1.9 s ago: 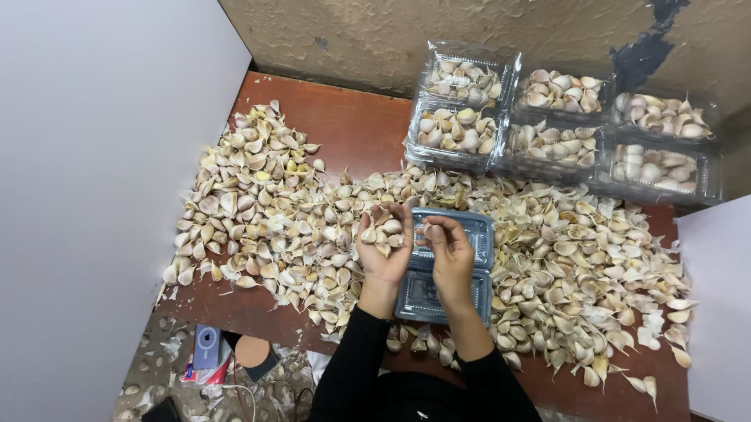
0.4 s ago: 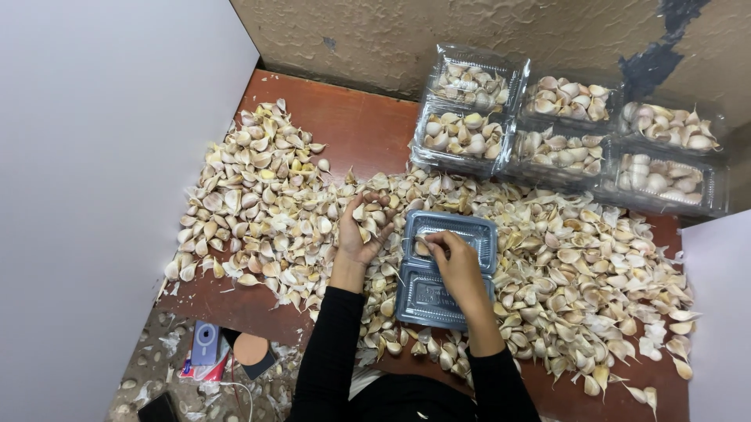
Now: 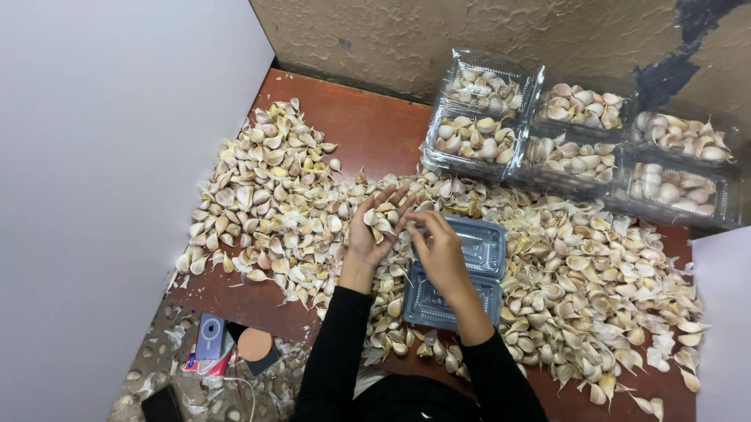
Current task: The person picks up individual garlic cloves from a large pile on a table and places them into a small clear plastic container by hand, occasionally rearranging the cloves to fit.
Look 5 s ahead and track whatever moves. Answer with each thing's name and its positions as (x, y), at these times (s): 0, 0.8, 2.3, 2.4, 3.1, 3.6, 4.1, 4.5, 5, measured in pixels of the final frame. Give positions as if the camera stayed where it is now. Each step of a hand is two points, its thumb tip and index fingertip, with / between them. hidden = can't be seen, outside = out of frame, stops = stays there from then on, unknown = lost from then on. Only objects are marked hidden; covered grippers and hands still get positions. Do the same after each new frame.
garlic clove: hidden (430, 209) (438, 231) stops
garlic clove: hidden hidden hidden hidden hidden (403, 221) (443, 247) stops
right hand: (412, 230)/(407, 217) (421, 217)/(422, 200) (444, 239)/(443, 231) (445, 239)/(445, 230) (382, 233)/(382, 217) (402, 226)/(399, 216) (447, 254)/(446, 247) (444, 254)/(444, 251) (437, 238)/(437, 234)

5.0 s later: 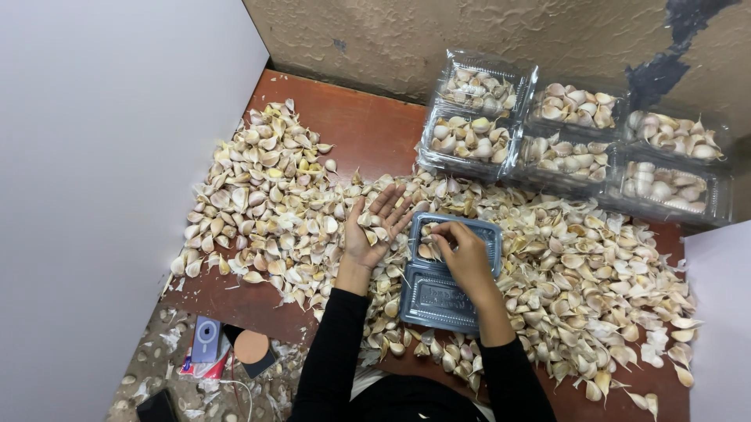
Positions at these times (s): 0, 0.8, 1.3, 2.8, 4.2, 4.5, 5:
garlic clove: hidden hidden (413, 191) (472, 184) (446, 251) stops
right hand: (432, 238)/(433, 234) (386, 237)/(378, 223) (425, 190)/(422, 183) (466, 183)/(466, 176) (450, 256)/(452, 253) (447, 261)/(443, 248) (444, 258)/(443, 243)

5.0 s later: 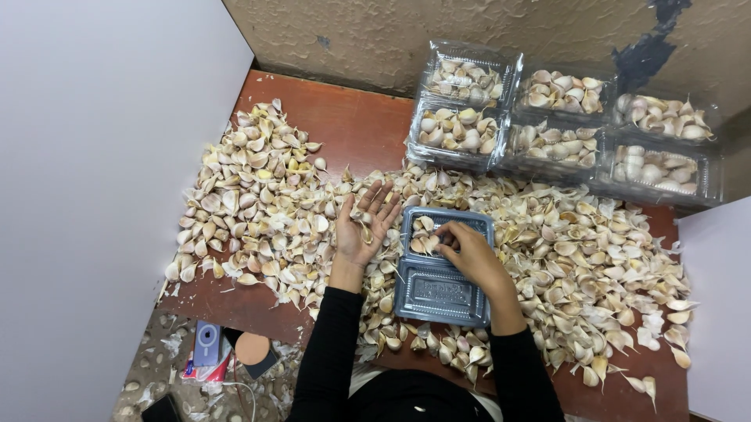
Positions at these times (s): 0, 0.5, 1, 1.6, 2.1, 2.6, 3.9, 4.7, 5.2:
garlic clove: hidden hidden hidden (398, 210) (446, 229) (441, 239) hidden hidden (442, 246)
garlic clove: hidden hidden hidden (380, 217) (378, 216) (378, 216) (377, 216) (416, 204) (444, 226)
right hand: (437, 251)/(435, 236) (442, 238)/(445, 235) (377, 225)/(370, 204) (403, 219)/(400, 203) (446, 239)/(449, 226) (446, 243)/(442, 236) (398, 219)/(395, 205) (414, 212)/(416, 204) (442, 230)/(446, 224)

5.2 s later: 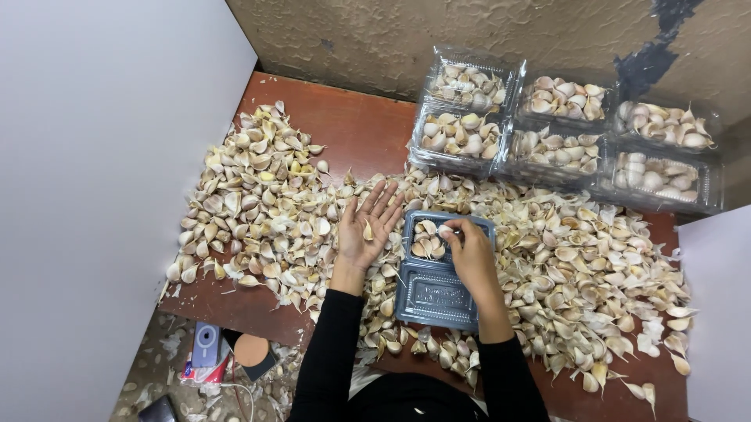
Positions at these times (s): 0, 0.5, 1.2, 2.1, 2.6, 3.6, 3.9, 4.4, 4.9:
garlic clove: (367, 232) (368, 232) (368, 233) (385, 232) (457, 228) (449, 241) hidden hidden hidden
left hand: (353, 197)/(383, 182) (352, 196)/(383, 181) (352, 197)/(383, 182) (362, 198)/(392, 186) (447, 230)/(454, 210) (439, 246)/(456, 211) (448, 227)/(456, 212) (521, 235)/(529, 229) (553, 245)/(554, 232)
right hand: (443, 234)/(447, 229) (440, 236)/(447, 230) (446, 228)/(448, 226) (386, 237)/(384, 225) (456, 231)/(454, 222) (450, 239)/(452, 237) (465, 231)/(466, 231) (581, 249)/(591, 229) (580, 256)/(595, 228)

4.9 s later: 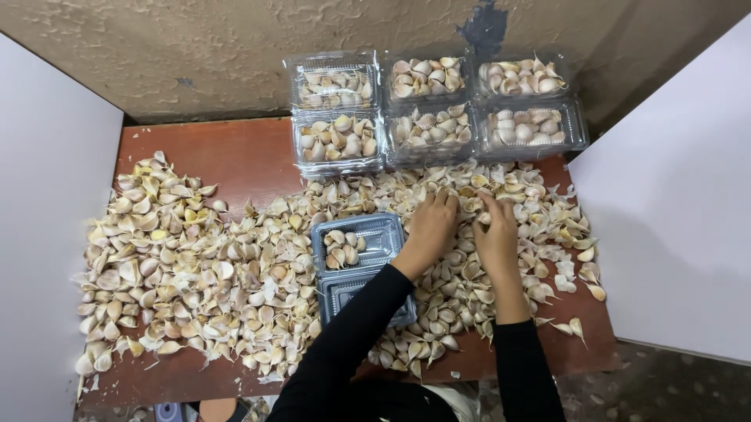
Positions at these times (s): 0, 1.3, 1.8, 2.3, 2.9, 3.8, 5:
garlic clove: (483, 218) (509, 216) (487, 225) (495, 218) (390, 230) (227, 273) (306, 253)
garlic clove: hidden hidden hidden hidden hidden (252, 267) (359, 221)
left hand: (455, 219)/(451, 206) (448, 216)/(453, 222) (474, 231)/(471, 230) (466, 233)/(471, 228) (396, 242)/(394, 235) (240, 273)/(226, 264) (319, 257)/(311, 244)
right hand: (476, 224)/(480, 194) (500, 214)/(502, 203) (484, 216)/(478, 226) (512, 200)/(500, 204) (402, 212)/(392, 219) (235, 273)/(221, 261) (345, 231)/(348, 221)

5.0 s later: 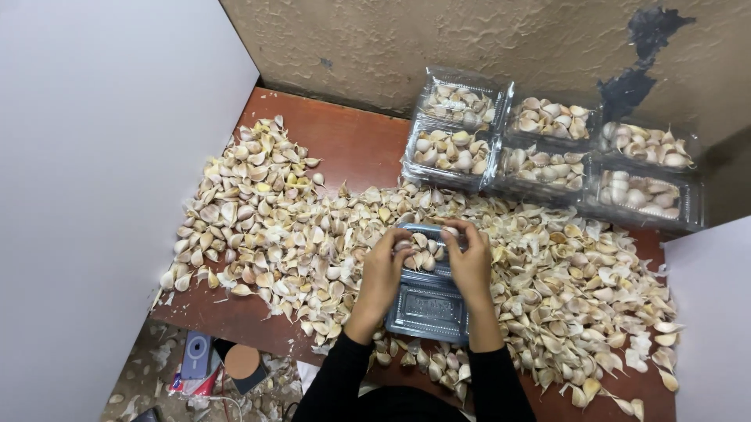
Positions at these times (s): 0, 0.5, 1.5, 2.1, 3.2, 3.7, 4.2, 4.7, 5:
garlic clove: (451, 232) (460, 251) (448, 251) stops
left hand: (415, 253)/(411, 238) (448, 271)/(450, 260) (447, 259)/(454, 228) (500, 262)/(510, 255) (522, 269)/(526, 255) (526, 266)/(523, 256) (526, 254)/(524, 248) (526, 249)/(520, 244) (514, 245)/(508, 239)
right hand: (443, 236)/(448, 228) (457, 260)/(460, 244) (452, 258)/(451, 246) (521, 273)/(526, 251) (537, 248)/(544, 229) (538, 251)/(535, 233) (567, 244)/(563, 237) (523, 261)/(524, 248) (521, 265)/(523, 254)

